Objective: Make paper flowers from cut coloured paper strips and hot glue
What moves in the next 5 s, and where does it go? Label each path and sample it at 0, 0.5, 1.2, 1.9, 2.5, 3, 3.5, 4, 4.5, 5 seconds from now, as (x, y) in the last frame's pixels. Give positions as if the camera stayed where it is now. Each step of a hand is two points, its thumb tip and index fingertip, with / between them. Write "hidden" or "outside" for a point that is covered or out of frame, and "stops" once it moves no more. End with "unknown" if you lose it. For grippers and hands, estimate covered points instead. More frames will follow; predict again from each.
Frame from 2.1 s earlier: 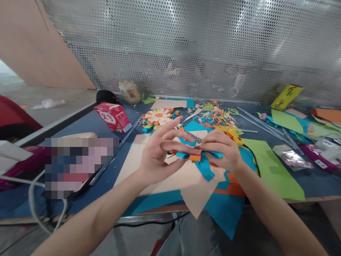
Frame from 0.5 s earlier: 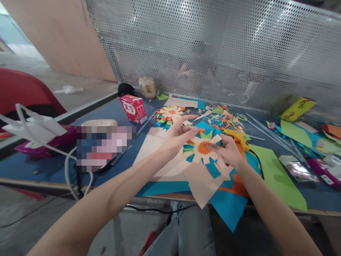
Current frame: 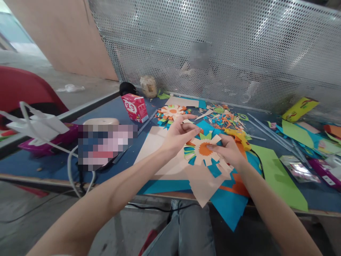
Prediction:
layered paper flower with orange centre and ribbon tails: (205, 149) (205, 150) (212, 133) (209, 135) (209, 135) (204, 133) (206, 144) (203, 149) stops
left hand: (202, 129)/(197, 118) (204, 130)/(195, 119) (199, 124)/(196, 129) (205, 137)/(199, 130) (202, 138)/(198, 129) (192, 116)/(195, 127) (195, 122)/(199, 117) (201, 129)/(198, 119) (205, 135)/(201, 122) (205, 133)/(199, 123)
right hand: (206, 146)/(209, 146) (204, 147)/(208, 146) (216, 141)/(208, 136) (211, 145)/(203, 140) (210, 144)/(206, 138) (212, 140)/(210, 137) (207, 142)/(209, 141) (203, 147)/(203, 142) (201, 150)/(205, 149) (202, 145)/(209, 149)

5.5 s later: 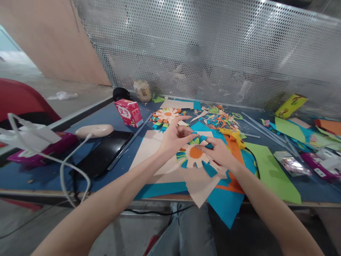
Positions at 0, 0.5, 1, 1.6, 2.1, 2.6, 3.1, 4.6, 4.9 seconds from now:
layered paper flower with orange centre and ribbon tails: (196, 152) (196, 151) (198, 150) (198, 150) (207, 133) (203, 136) (203, 137) stops
left hand: (199, 135)/(192, 119) (198, 131)/(191, 115) (195, 132)/(189, 120) (196, 131)/(188, 122) (193, 126)/(192, 131) (200, 144)/(196, 137) (200, 143)/(197, 137) (191, 124)/(191, 131) (188, 124)/(184, 130)
right hand: (196, 146)/(207, 151) (197, 145)/(210, 150) (198, 143)/(211, 148) (199, 143)/(207, 148) (210, 142)/(207, 140) (206, 145)/(204, 145) (206, 147)/(203, 146) (210, 134)/(214, 140) (209, 133)/(212, 137)

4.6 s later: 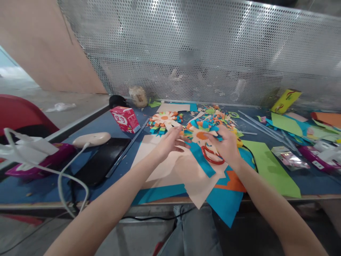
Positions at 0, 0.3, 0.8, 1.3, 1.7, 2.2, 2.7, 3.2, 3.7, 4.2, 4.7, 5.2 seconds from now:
layered paper flower with orange centre and ribbon tails: (201, 135) (202, 138) (199, 145) (205, 130) (192, 149) (189, 158) stops
orange paper strip: hidden hidden hidden hidden hidden (179, 132) (175, 123) (183, 126) (188, 131) (183, 127) stops
yellow hot glue gun: (233, 133) (233, 133) (233, 133) (233, 133) (233, 133) (229, 131) (230, 123) (231, 114) (215, 118) (206, 127) (203, 128) (206, 126)
left hand: (186, 126)/(187, 133) (183, 126)/(180, 132) (182, 125)/(181, 125) (170, 119)/(168, 118) (176, 125)/(174, 129) (175, 134)/(175, 123) (172, 128)/(174, 121) (181, 129)/(180, 131) (190, 131)/(186, 134) (186, 129)/(182, 130) (184, 128)/(181, 130) (182, 129)/(179, 129)
right hand: (205, 134)/(210, 140) (205, 133)/(208, 137) (202, 139)/(204, 139) (211, 129)/(214, 129) (196, 149)/(196, 138) (224, 131)/(231, 129) unknown

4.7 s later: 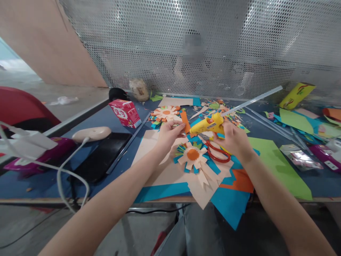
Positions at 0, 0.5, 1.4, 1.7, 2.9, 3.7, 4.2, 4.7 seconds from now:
layered paper flower with orange centre and ribbon tails: (193, 154) (193, 154) (193, 154) (193, 154) (193, 154) (189, 161) (196, 136) (196, 139)
orange paper strip: (185, 122) (185, 122) (187, 123) (194, 127) (215, 123) (213, 123) (206, 139) (204, 140)
yellow hot glue gun: (210, 124) (213, 122) (229, 118) (234, 127) (236, 132) stops
left hand: (188, 124)/(184, 126) (186, 124)/(182, 125) (188, 124)/(184, 126) (194, 129)/(191, 129) (191, 154)/(190, 142) (190, 157)/(186, 145) (191, 131)/(185, 122) (192, 127)/(186, 126)
right hand: (216, 132)/(219, 129) (219, 130)/(221, 127) (226, 125)/(232, 123) (221, 126)/(225, 123) (213, 126)/(217, 129) (212, 128)/(215, 129) (208, 143)/(208, 141) (205, 145)/(206, 142)

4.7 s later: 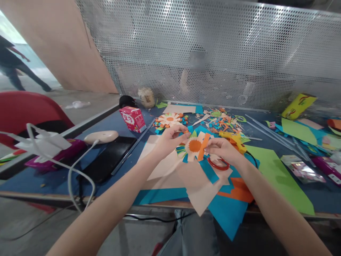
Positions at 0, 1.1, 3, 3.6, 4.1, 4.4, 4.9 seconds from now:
layered paper flower with orange centre and ribbon tails: (194, 146) (198, 147) (189, 138) (190, 138) (191, 138) (200, 139) (207, 143)
orange paper strip: (204, 146) (205, 144) hidden (213, 137) (229, 123) (231, 122) (227, 124)
left hand: (192, 134)/(187, 133) (189, 128)/(186, 133) (181, 121)/(191, 133) (194, 137)/(188, 133) (192, 135)/(190, 132) (193, 137)/(191, 134) (196, 143)/(193, 139)

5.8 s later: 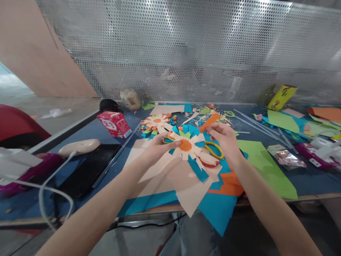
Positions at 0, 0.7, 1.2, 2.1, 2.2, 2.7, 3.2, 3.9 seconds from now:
orange paper strip: (209, 122) (211, 147) (209, 148) (206, 143) (206, 140) (210, 136) (207, 130) (204, 128)
left hand: (183, 144)/(180, 140) (176, 151)/(181, 149) (176, 151)/(180, 147) (177, 149)/(180, 146) (177, 149)/(180, 146) (180, 147)/(180, 142) (182, 145)/(179, 144) (184, 144)/(178, 145)
right hand: (206, 129)/(208, 129) (207, 145)/(204, 145) (205, 145)/(202, 145) (203, 145)/(199, 143) (202, 145)/(200, 140) (202, 149)/(197, 142) (196, 144)/(197, 130) (196, 142)/(202, 132)

